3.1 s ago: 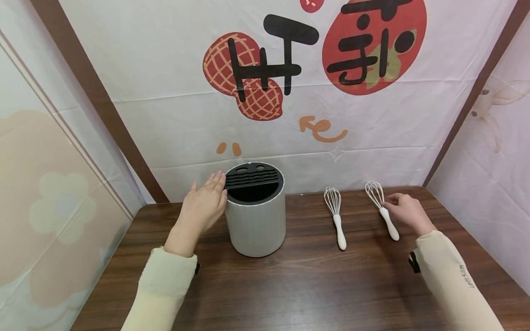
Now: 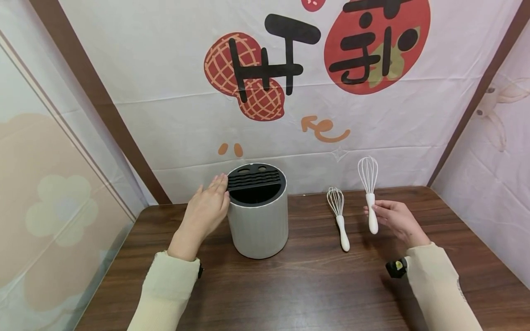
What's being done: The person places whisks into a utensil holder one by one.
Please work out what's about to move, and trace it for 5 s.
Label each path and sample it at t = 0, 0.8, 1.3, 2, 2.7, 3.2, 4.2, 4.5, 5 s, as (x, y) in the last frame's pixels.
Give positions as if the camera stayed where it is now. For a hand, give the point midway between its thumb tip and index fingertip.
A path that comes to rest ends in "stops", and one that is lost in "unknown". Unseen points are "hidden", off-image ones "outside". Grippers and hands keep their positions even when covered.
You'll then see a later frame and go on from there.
white whisk: (370, 195) (370, 186) (370, 182) (364, 179) (358, 174) (357, 172) (351, 168) (348, 167) (341, 163)
gray utensil holder with black top: (258, 211) (262, 209) (268, 209) (270, 211) (270, 210) (274, 208) hidden hidden (289, 208)
right hand: (359, 204) (356, 197) (356, 194) (350, 192) (345, 188) (344, 186) (338, 183) (334, 182) (328, 178)

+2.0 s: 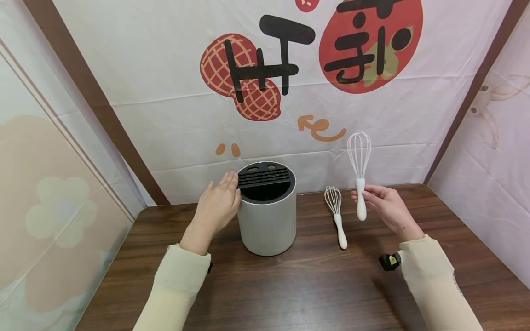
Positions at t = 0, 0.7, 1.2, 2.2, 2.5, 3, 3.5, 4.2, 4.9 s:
white whisk: (360, 177) (354, 173) (353, 170) (347, 166) (344, 165) (336, 161) (330, 155) (318, 146) (297, 142)
gray utensil holder with black top: (267, 210) (267, 209) (271, 208) hidden hidden (286, 207) stops
right hand: (347, 190) (342, 187) (340, 184) (334, 181) (330, 181) (325, 177) (317, 173) (305, 165) (283, 160)

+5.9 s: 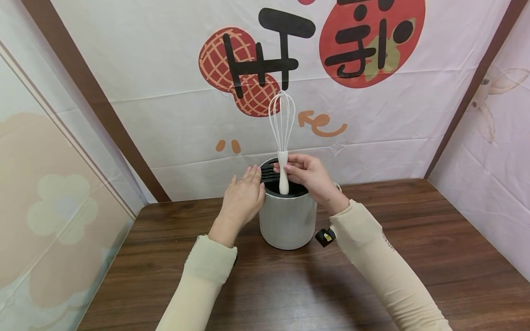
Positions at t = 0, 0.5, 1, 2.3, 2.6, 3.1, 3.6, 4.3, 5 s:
white whisk: (282, 145) (265, 159) (258, 173) (273, 175) stops
right hand: (271, 162) (270, 165) (266, 175) (280, 180) (291, 172) (315, 171) (330, 181) (336, 196) (334, 208)

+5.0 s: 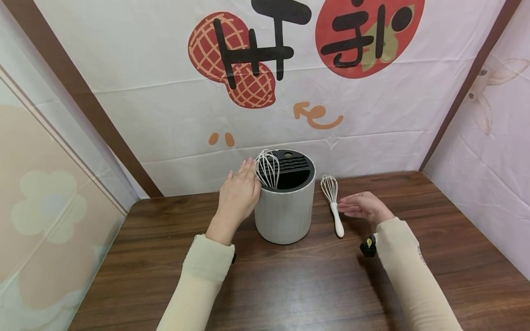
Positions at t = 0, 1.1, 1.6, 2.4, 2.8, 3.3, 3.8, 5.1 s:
white whisk: (334, 205) (335, 205) (335, 204) (340, 203) (341, 203) (339, 203) (341, 196) (340, 185)
right hand: (330, 202) (323, 210) (322, 213) (328, 210) (329, 211) (330, 210) (330, 205) (328, 194)

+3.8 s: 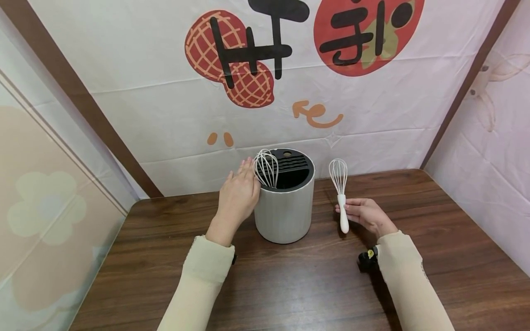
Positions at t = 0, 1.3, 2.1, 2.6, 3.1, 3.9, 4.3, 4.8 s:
white whisk: (341, 196) (340, 184) (336, 173) (331, 166) (327, 160) (321, 151) (318, 150) (314, 145)
right hand: (330, 205) (328, 194) (323, 185) (319, 179) (314, 174) (309, 166) (306, 165) (301, 160)

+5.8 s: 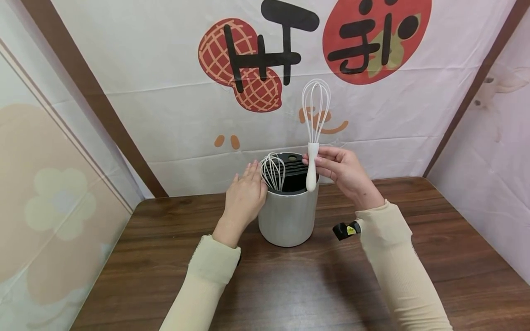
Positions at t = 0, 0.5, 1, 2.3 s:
white whisk: (314, 138) (312, 134) (310, 137) (305, 172)
right hand: (300, 153) (298, 150) (296, 153) (314, 154)

